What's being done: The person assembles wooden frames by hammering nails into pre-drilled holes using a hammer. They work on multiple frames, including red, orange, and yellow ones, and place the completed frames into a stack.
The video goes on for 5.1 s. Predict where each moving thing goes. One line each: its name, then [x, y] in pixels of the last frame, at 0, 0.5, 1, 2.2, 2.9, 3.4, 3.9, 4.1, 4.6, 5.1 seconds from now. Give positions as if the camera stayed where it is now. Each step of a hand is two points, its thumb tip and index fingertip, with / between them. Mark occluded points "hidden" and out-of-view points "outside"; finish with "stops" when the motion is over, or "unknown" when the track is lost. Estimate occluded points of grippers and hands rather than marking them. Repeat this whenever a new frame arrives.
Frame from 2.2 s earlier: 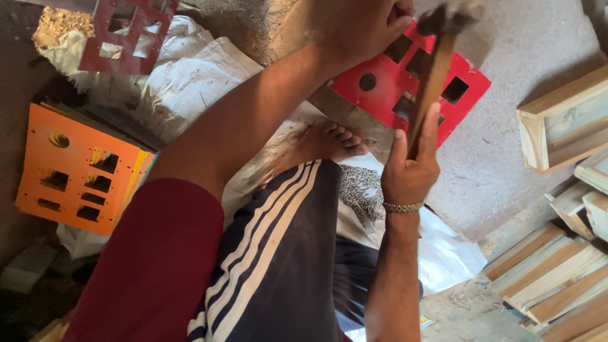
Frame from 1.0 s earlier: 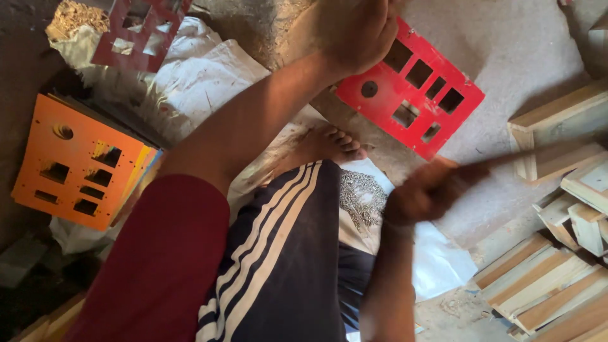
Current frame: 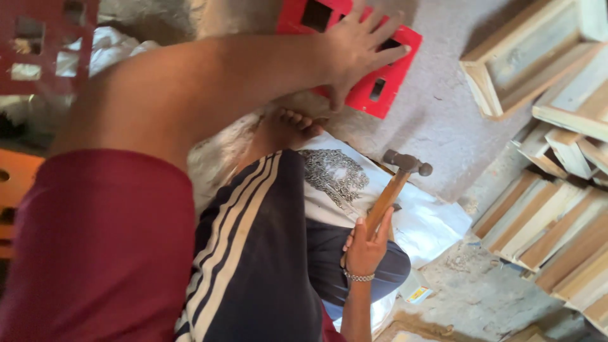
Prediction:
ball-peen hammer with wooden handle: [389, 195] [400, 201] [471, 211] [397, 201] [380, 188] [372, 178] [366, 189] [364, 196] [376, 189] [379, 187]
wooden frame with red cut-out panel: [350, 52] [405, 64] [404, 70] [346, 52] [393, 81] hidden hidden hidden hidden hidden
open wooden box frame: [532, 52] [532, 52] [532, 52] [532, 52] [532, 52] [532, 52] [532, 52] [532, 52] [491, 60] [383, 71]
left hand: [330, 112]/[412, 47] [382, 140]/[414, 42] [387, 137]/[421, 47] [345, 124]/[387, 36] [328, 138]/[349, 118] unknown
right hand: [360, 219]/[392, 205] [372, 238]/[403, 221] [421, 267]/[473, 251] [373, 226]/[402, 207] [362, 211]/[380, 193] [356, 198]/[374, 181] [351, 209]/[364, 193] [348, 212]/[350, 200] [359, 205]/[362, 188] [366, 202]/[364, 182]

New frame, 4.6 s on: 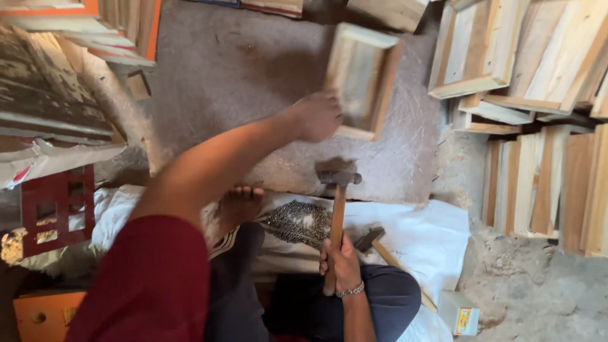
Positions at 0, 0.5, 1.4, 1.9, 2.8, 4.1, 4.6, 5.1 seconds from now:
ball-peen hammer with wooden handle: [337, 219] [337, 215] [386, 191] [374, 183] [264, 154] [355, 201] [354, 198] [350, 197]
open wooden box frame: [361, 82] [283, 129] [270, 122] [266, 118] [300, 116] [269, 142] stops
orange cut-out panel: [47, 318] [47, 318] [47, 318] [47, 318] [47, 318] outside outside [238, 162]
left hand: [327, 125]/[323, 120] [297, 121]/[305, 98] [271, 120]/[271, 116] [272, 122]/[273, 105] [262, 120]/[253, 106] [127, 326]/[104, 327] [114, 327]/[93, 318] [262, 193]/[266, 183]
right hand: [326, 238]/[327, 223] [329, 233]/[325, 217] [360, 232]/[394, 206] [347, 222]/[384, 193] [272, 192]/[283, 158] [342, 213]/[357, 191] [341, 209]/[357, 187] [335, 215]/[355, 196]

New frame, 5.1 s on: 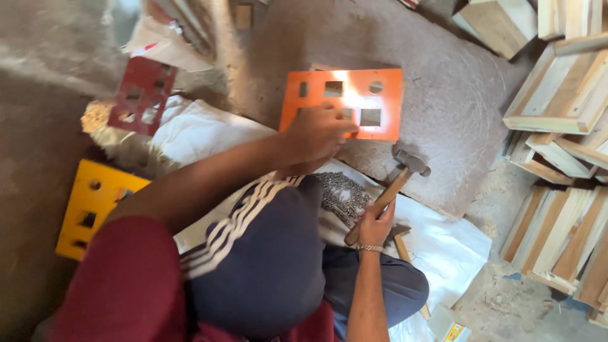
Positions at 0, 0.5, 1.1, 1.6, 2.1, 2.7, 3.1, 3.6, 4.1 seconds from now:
ball-peen hammer with wooden handle: [391, 191] [375, 199] [375, 199] [375, 199] [375, 199] [375, 199] [384, 188] [389, 201] [389, 201]
open wooden box frame: [347, 103] [358, 96] hidden hidden hidden hidden hidden hidden hidden
orange cut-out panel: [342, 105] [354, 95] [357, 99] [359, 101] [359, 102] [358, 105] [353, 104] stops
left hand: [339, 144]/[348, 137] [313, 91]/[306, 69] [322, 66]/[328, 54] [325, 62]/[321, 65] [313, 68]/[309, 76] [315, 97]/[306, 99] [327, 111]/[321, 98] [328, 183]/[331, 175] [329, 170]/[336, 166]
right hand: [370, 201]/[395, 192] [371, 150]/[400, 125] [366, 148]/[379, 131] [368, 147]/[379, 129] [377, 139]/[400, 123] [380, 141]/[388, 130] [402, 167]/[418, 161] [374, 220]/[388, 216] [372, 216]/[372, 216]

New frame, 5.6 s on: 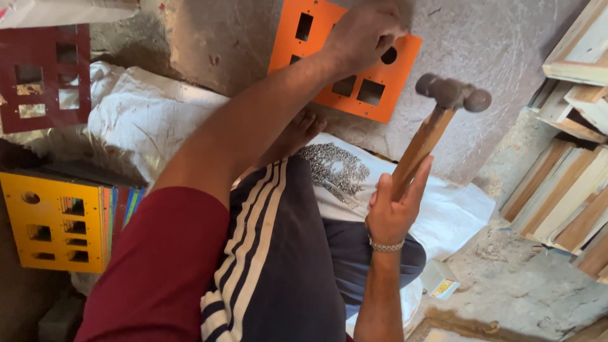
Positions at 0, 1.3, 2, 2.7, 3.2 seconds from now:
ball-peen hammer with wooden handle: [424, 141] [426, 90] [474, 152] [413, 169] [410, 169]
left hand: [389, 38]/[392, 40] [400, 40]/[400, 18] [382, 30]/outside unknown
right hand: [385, 179]/[427, 159] [395, 139]/[429, 109] [435, 144]/[477, 132] [389, 189]/[425, 174] [383, 191]/[419, 177]

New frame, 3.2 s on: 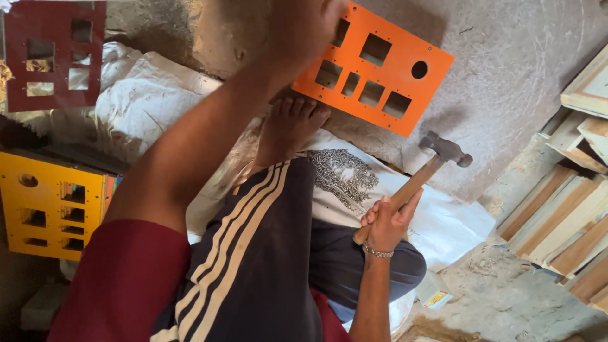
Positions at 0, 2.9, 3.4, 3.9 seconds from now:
ball-peen hammer with wooden handle: [416, 182] [393, 193] stops
right hand: [385, 200]/[421, 189] [407, 145]/[415, 137] [407, 144]/[424, 135] [419, 190]/[441, 183]

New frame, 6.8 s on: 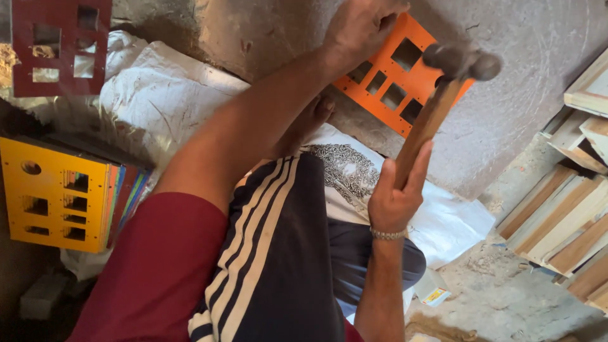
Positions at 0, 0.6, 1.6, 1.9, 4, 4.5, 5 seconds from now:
ball-peen hammer with wooden handle: [429, 122] [405, 67] [398, 67] [390, 74] [398, 179] [433, 138] [416, 194]
orange cut-out panel: [399, 74] [399, 74] [399, 74] [399, 74] [435, 52] [423, 56] [410, 60]
left hand: [393, 17]/[403, 6] [397, 16]/[394, 6] [397, 17]/[392, 9] [392, 17]/[389, 4] [386, 89]/[446, 40] unknown
right hand: [390, 164]/[430, 144] [394, 127]/[426, 93] [392, 127]/[424, 93] [413, 136]/[456, 111] [361, 209]/[394, 192] [387, 178]/[415, 164] [381, 210]/[403, 195]

